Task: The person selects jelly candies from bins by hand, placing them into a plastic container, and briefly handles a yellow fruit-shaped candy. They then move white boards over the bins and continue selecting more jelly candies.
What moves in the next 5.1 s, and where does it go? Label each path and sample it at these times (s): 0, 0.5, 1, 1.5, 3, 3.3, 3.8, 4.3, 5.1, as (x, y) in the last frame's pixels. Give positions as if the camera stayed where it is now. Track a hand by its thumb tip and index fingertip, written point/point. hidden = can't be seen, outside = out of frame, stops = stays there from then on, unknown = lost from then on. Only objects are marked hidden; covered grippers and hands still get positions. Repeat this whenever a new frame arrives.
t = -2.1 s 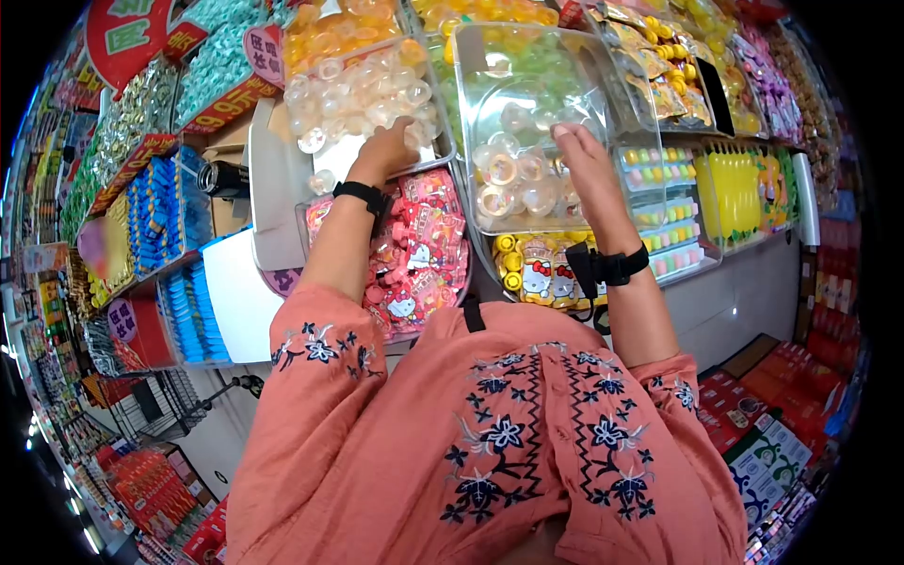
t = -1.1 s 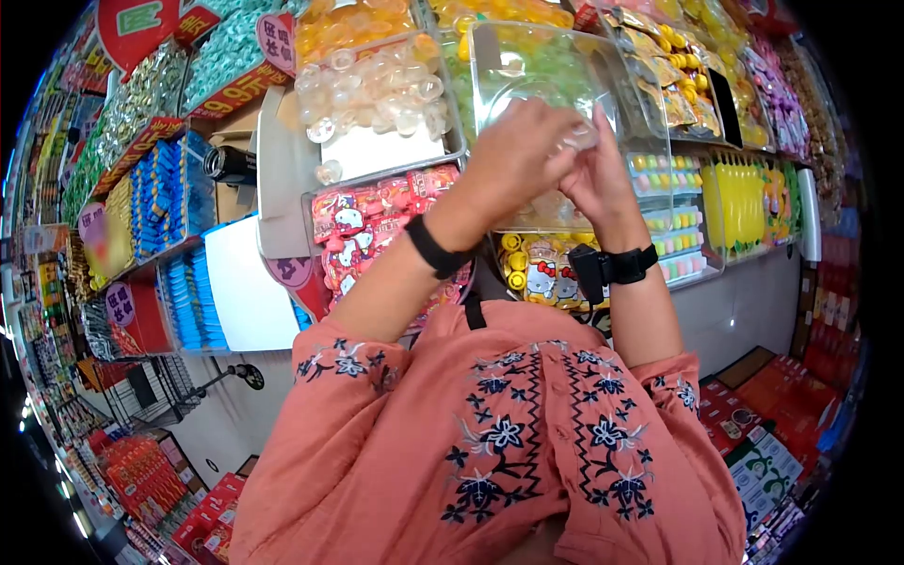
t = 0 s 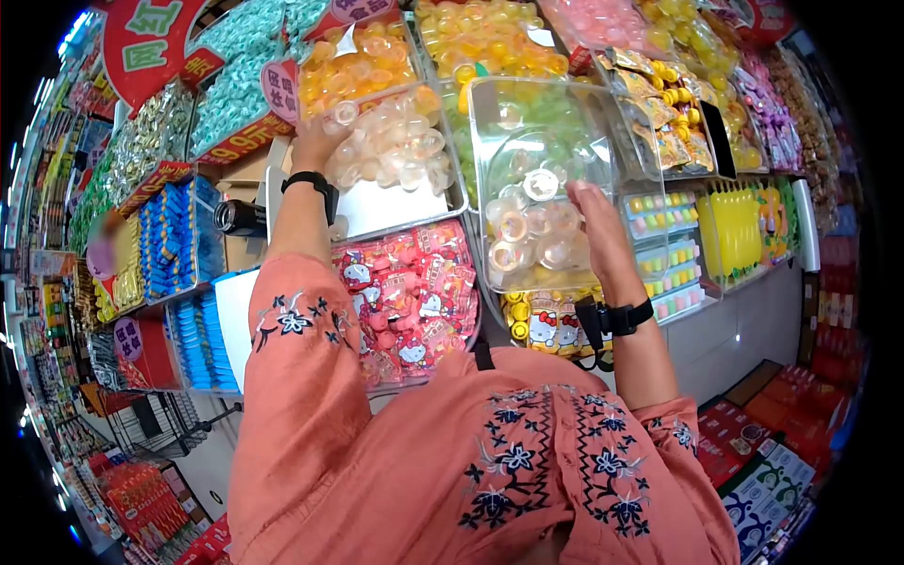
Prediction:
handful of clear jelly cups: hidden (366, 161) (372, 184) (389, 141) hidden hidden hidden hidden hidden
left hand: (351, 131)/(319, 112) (382, 176)/(352, 143) (389, 163)/(359, 141) (408, 149)/(395, 127) (407, 194)/(378, 174) (403, 200)/(378, 174) (398, 197)/(376, 174) (380, 184)/(374, 175) (376, 190)/(373, 184)

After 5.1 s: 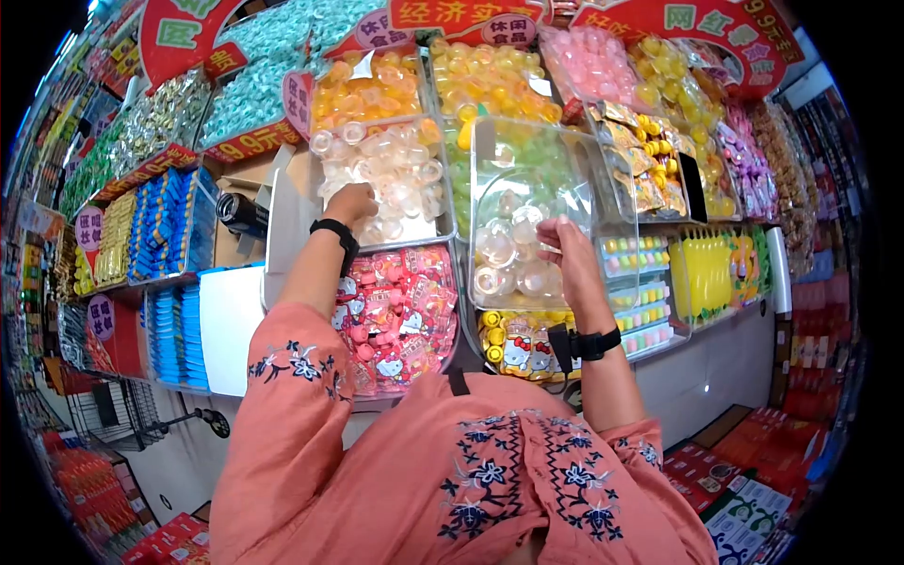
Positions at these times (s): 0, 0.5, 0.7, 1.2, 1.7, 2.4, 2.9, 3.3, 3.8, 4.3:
yellow mango-shaped candy with green leaf: (466, 136) (466, 136) (466, 136) (464, 118) hidden hidden (439, 112) (606, 226) (704, 293) (715, 323)
handful of clear jelly cups: (369, 223) (376, 202) (515, 207) (547, 227) hidden hidden hidden hidden hidden hidden
left hand: (373, 209)/(370, 203) (391, 183)/(391, 172) (505, 214)/(505, 189) (462, 119)/(468, 101) (472, 128)/(477, 116) (462, 122)/(464, 122) (431, 100)/(457, 101) (630, 261)/(612, 205) (721, 310)/(713, 285) (724, 333)/(720, 318)
right hand: (564, 219)/(542, 225) (565, 214)/(543, 220) (556, 200)/(522, 202) (575, 211)/(551, 207) (581, 233)/(571, 228) (613, 249)/(597, 242) (617, 230)/(589, 220) (666, 262)/(631, 239) (727, 306)/(713, 294) (737, 339)/(727, 322)

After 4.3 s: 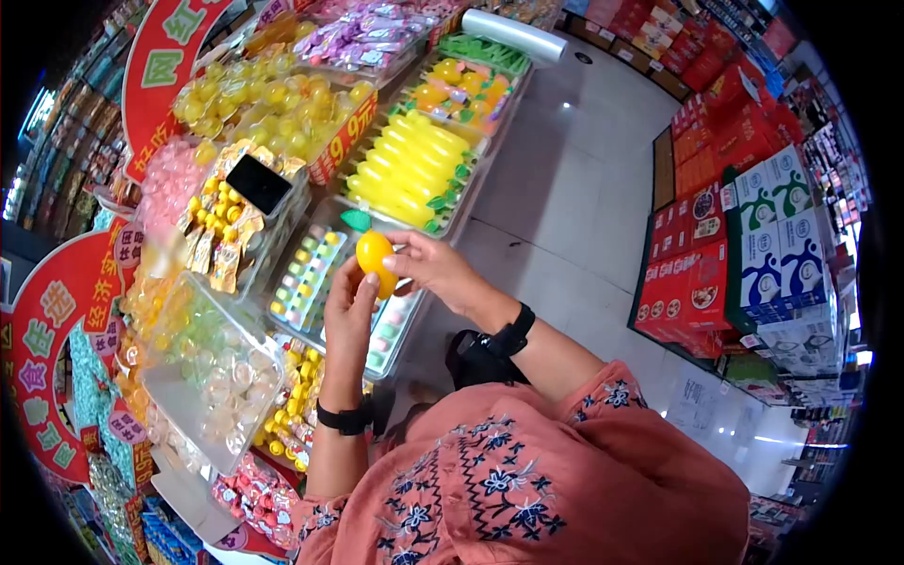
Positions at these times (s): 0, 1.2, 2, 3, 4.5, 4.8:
yellow mango-shaped candy with green leaf: (374, 261) (476, 51) (458, 68) (460, 84) hidden hidden
left hand: (371, 274)/(367, 255) (404, 133)/(398, 143) (399, 141)/(395, 154) (400, 154)/(397, 165) (356, 260)/(356, 260) (310, 377)/(312, 367)
right hand: (389, 258)/(380, 244) (479, 46)/(469, 47) (463, 69)/(457, 64) (465, 81)/(461, 76) (410, 91)/(404, 98) (345, 267)/(341, 272)

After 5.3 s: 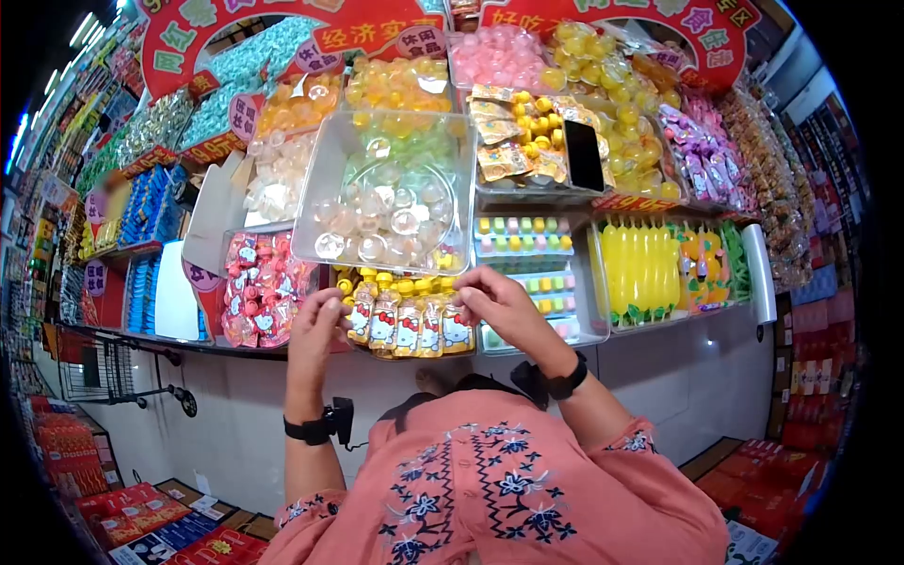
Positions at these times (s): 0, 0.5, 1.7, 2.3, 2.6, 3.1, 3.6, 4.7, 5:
handful of clear jelly cups: hidden hidden hidden hidden hidden (271, 204) (270, 165) hidden hidden
left hand: (334, 301)/(341, 293) (239, 212)/(240, 209) (309, 203)/(308, 181) (319, 199)/(328, 166) (311, 203)/(315, 173) (280, 220)/(279, 197) (274, 175)/(272, 152) (284, 146)/(273, 135) (288, 143)/(280, 133)
right hand: (465, 292)/(457, 290) (384, 266)/(382, 256) (345, 224)/(347, 220) (344, 209)/(356, 187) (345, 216)/(359, 190) (337, 219)/(346, 194) (330, 205)/(346, 188) stops

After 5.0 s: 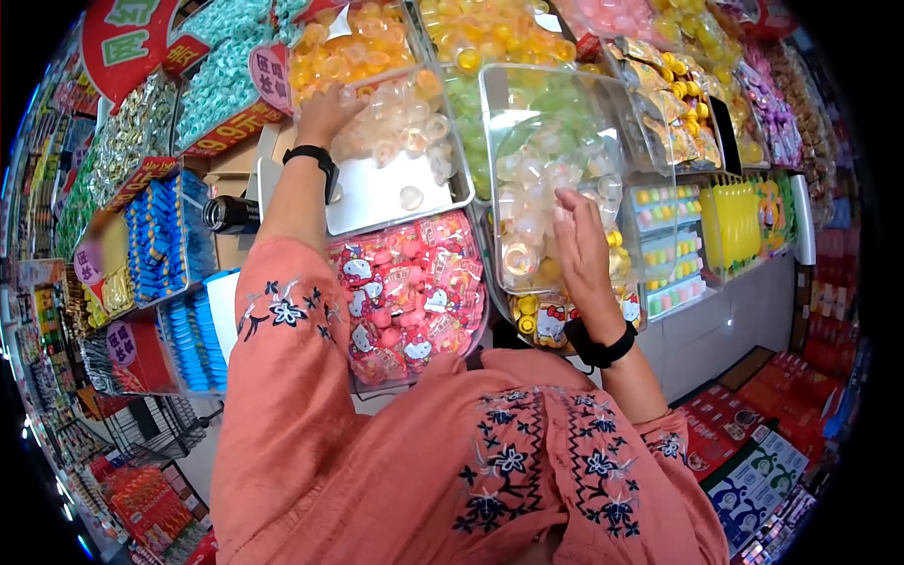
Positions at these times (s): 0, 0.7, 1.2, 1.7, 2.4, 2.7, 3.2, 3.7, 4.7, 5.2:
handful of clear jelly cups: hidden (359, 152) (369, 189) (375, 194) (492, 185) (566, 189) hidden hidden hidden hidden
left hand: (364, 101)/(339, 88) (376, 138)/(364, 126) (379, 190)/(372, 162) (383, 202)/(376, 182) (514, 173)/(507, 144) (572, 191)/(586, 161) (434, 104)/(427, 68) (432, 102)/(428, 75) outside (374, 33)/(364, 36)
right hand: (562, 213)/(563, 195) (560, 215)/(562, 197) (562, 219)/(562, 198) (562, 222)/(563, 199) (578, 204)/(567, 189) (617, 193)/(589, 181) (579, 213)/(581, 194) unknown

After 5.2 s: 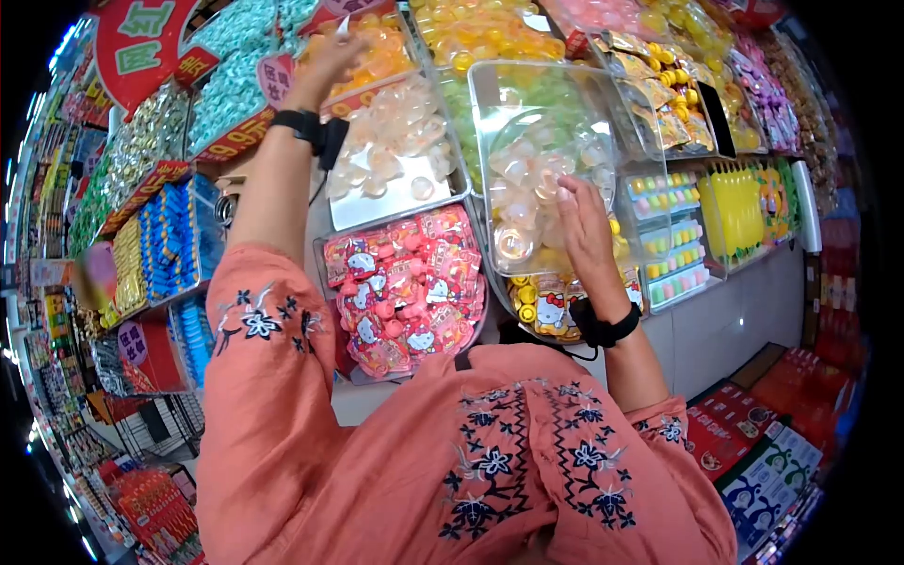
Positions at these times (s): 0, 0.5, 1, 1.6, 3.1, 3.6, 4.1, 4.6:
left hand: (370, 40)/(362, 44) (434, 93)/(421, 70) (414, 133)/(392, 117) (413, 157)/(392, 127) (395, 83)/(395, 74) (411, 70)/(397, 58) (365, 120)/(341, 109) (380, 134)/(360, 119)

